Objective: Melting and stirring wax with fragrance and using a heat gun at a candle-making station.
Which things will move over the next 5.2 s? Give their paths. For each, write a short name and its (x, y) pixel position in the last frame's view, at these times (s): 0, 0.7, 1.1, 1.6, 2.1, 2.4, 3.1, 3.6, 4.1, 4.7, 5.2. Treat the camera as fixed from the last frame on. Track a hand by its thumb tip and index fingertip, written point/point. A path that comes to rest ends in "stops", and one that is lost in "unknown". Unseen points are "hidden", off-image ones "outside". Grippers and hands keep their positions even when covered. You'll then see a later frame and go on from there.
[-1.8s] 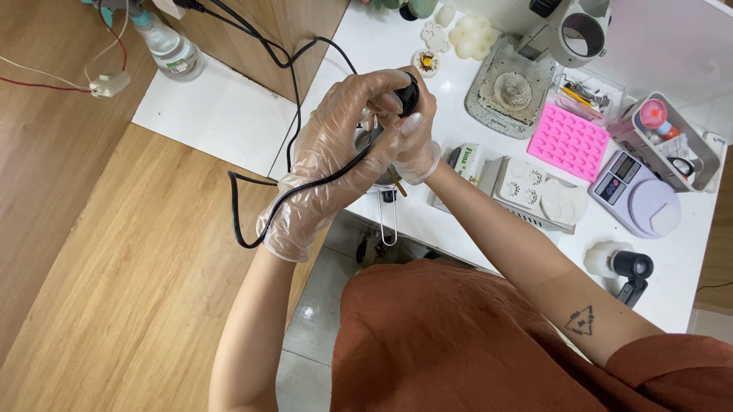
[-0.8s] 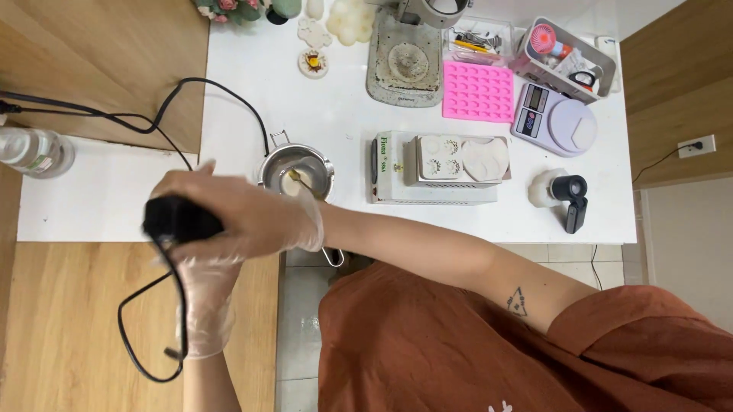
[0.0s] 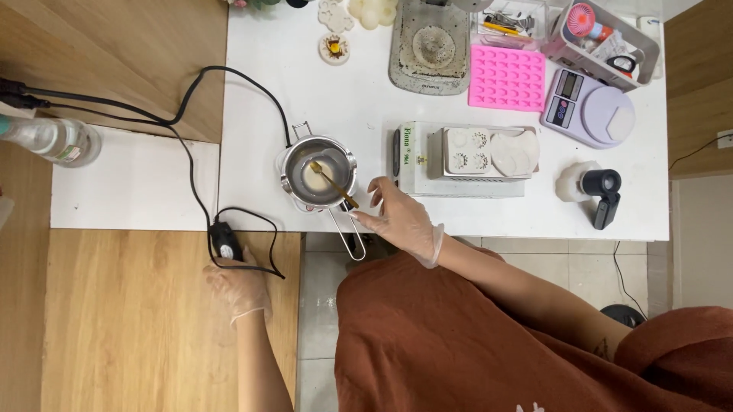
black heat gun with red nozzle: (233, 259) (228, 278) stops
steel melting pot with wire handle: (318, 173) (318, 173) (330, 177) (406, 133) (467, 112) (466, 117) (460, 120) (455, 120) (449, 122) (414, 135) (303, 180)
long gold spoon: (333, 184) (329, 173) (365, 160) (459, 131) (526, 116) (546, 140) (538, 153) (537, 148) (545, 146) (465, 136) (330, 200)
left hand: (248, 249)/(217, 263) (341, 244)/(342, 242) (354, 230)/(365, 245) (417, 221)/(425, 234) (458, 200)/(463, 219) (455, 202)/(460, 218) (451, 204)/(456, 222) (446, 204)/(452, 219) (442, 206)/(447, 223) (419, 212)/(428, 229) (336, 231)/(348, 243)
right hand: (354, 217)/(373, 194) (339, 169)/(334, 162) (382, 163)/(371, 160) (488, 125)/(471, 130) (565, 108)/(544, 117) (587, 135)/(567, 141) (572, 146)/(556, 153) (569, 140)/(554, 147) (585, 139)/(567, 148) (497, 143)/(482, 144) (345, 215)/(339, 211)

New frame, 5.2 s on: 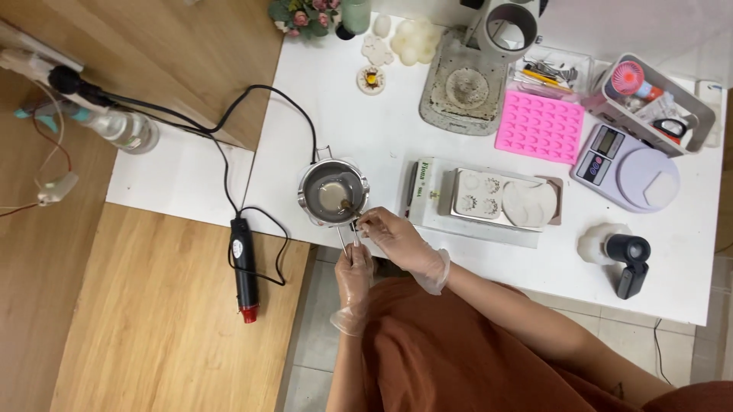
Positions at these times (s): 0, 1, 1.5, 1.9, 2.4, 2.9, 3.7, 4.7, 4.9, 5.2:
black heat gun with red nozzle: (244, 268) (245, 258) (132, 258) (478, 156) (592, 120) (665, 98) (665, 92) stops
steel melting pot with wire handle: (333, 192) (348, 199) stops
left hand: (358, 243)/(367, 255) (263, 255)/(220, 262) (143, 269)/(125, 241) (397, 121)/(527, 126) (500, 92)/(537, 116) (362, 80)/(464, 100) (373, 66)/(477, 90) (381, 64)/(474, 89) stops
right hand: (367, 228)/(362, 224) (383, 254)/(373, 243) (411, 275)/(396, 265) (583, 181)/(548, 155) (639, 75)/(588, 59) (642, 70)/(646, 73) (650, 72)/(634, 86) (658, 74)/(643, 81) (653, 76)/(641, 81) (648, 78)/(642, 78)

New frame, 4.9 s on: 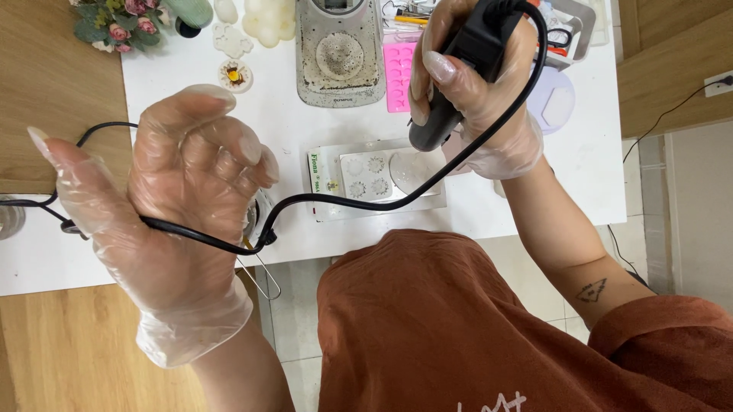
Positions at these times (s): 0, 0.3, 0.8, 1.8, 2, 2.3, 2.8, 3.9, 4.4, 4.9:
black heat gun with red nozzle: (464, 71) (462, 74) (458, 76) (456, 76) (455, 77) (454, 79) (454, 77) (457, 80) (459, 76) (363, 245)
left hand: (34, 165)/(213, 138) (32, 168)/(210, 134) (28, 168)/(206, 135) (25, 169)/(202, 136) (24, 169)/(200, 136) (24, 170)/(202, 135) (23, 170)/(202, 134) (22, 171)/(202, 133) (60, 179)/(221, 142) (315, 252)/(371, 240)
right hand: (430, 60)/(437, 56) (425, 64)/(434, 54) (421, 71)/(433, 61) (420, 75)/(431, 64) (419, 77)/(430, 61) (419, 81)/(429, 68) (420, 75)/(428, 66) (422, 77)/(432, 66) (421, 83)/(427, 61) (322, 357)/(322, 349)

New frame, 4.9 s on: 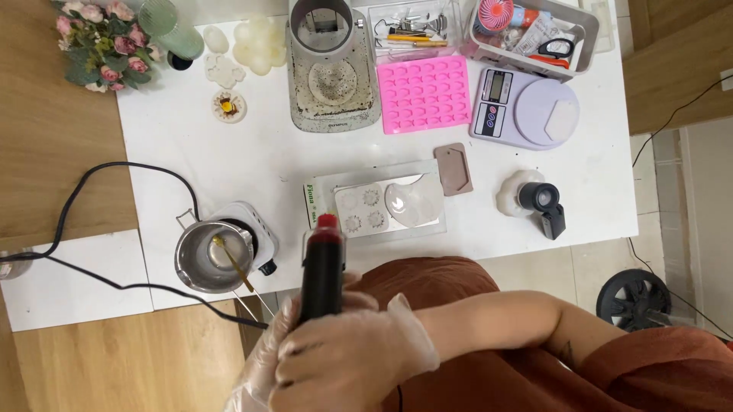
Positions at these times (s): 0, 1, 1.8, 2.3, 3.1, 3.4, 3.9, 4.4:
black heat gun with red nozzle: (321, 303) (221, 382) (163, 358) (144, 363) stops
steel melting pot with wire handle: (214, 256) (214, 256) (214, 256) (214, 256) (153, 318) (162, 336) (249, 336) (277, 336)
long gold spoon: (234, 264) (234, 264) (227, 267) (234, 257) (231, 237) (270, 210) (319, 206) (326, 210)
left hand: (282, 301)/(347, 274) (215, 359)/(244, 326) (185, 326)/(174, 339) (184, 348)/(134, 367) (265, 292)/(279, 312) (278, 305)/(288, 333) (316, 306)/(324, 327) (324, 311)/(326, 323)
right hand: (294, 405)/(294, 396) (274, 404)/outside (251, 300)/(234, 281) (244, 274)/(241, 267) (246, 230)/(240, 226) (292, 196)/(284, 198) (350, 187)/(335, 193) (359, 186)/(343, 193)

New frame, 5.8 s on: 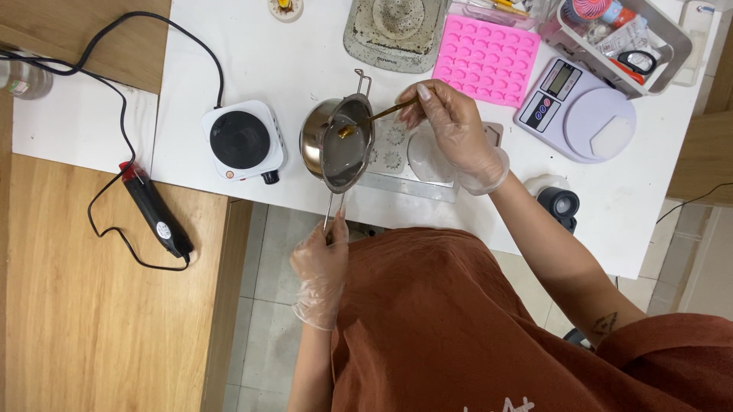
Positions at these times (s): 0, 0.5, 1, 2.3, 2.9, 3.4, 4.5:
steel melting pot with wire handle: (337, 142) (338, 142) (338, 142) (328, 138) (346, 137) (370, 140) (373, 139)
long gold spoon: (381, 114) (382, 115) (383, 115) (378, 115) (389, 116) (413, 120) (416, 118)
left hand: (340, 214)/(335, 226) (339, 215)/(334, 225) (339, 214)/(334, 222) (336, 212)/(331, 232) (347, 213)/(343, 230) (357, 213)/(349, 224) (356, 213)/(347, 227)
right hand: (422, 94)/(403, 100) (423, 94)/(404, 99) (423, 95)/(404, 99) (419, 93)/(401, 100) (431, 96)/(413, 102) (459, 103)/(439, 108) (459, 101)/(440, 105)

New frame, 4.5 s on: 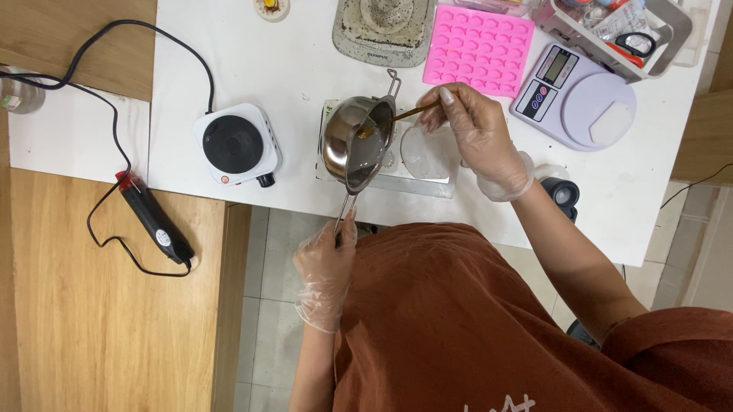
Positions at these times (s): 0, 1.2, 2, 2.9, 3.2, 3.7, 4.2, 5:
steel melting pot with wire handle: (359, 142) (359, 122) (358, 122) (343, 119) (317, 125) (280, 134) (261, 140) (228, 151)
long gold spoon: (401, 117) (399, 110) (399, 110) (408, 108) (421, 125) (379, 137) (381, 132) (394, 114)
left hand: (348, 216)/(341, 230) (351, 199)/(343, 217) (350, 197)/(342, 218) (347, 196)/(343, 222) (333, 198)/(334, 232) (303, 205)/(306, 240) (285, 208)/(290, 237) (254, 211)/(257, 236)
right hand: (444, 98)/(425, 102) (444, 93)/(426, 96) (445, 93)/(427, 95) (461, 87)/(439, 95) (463, 103)/(447, 114) (398, 144)/(399, 140) (398, 130)/(400, 133) (426, 91)/(422, 102)

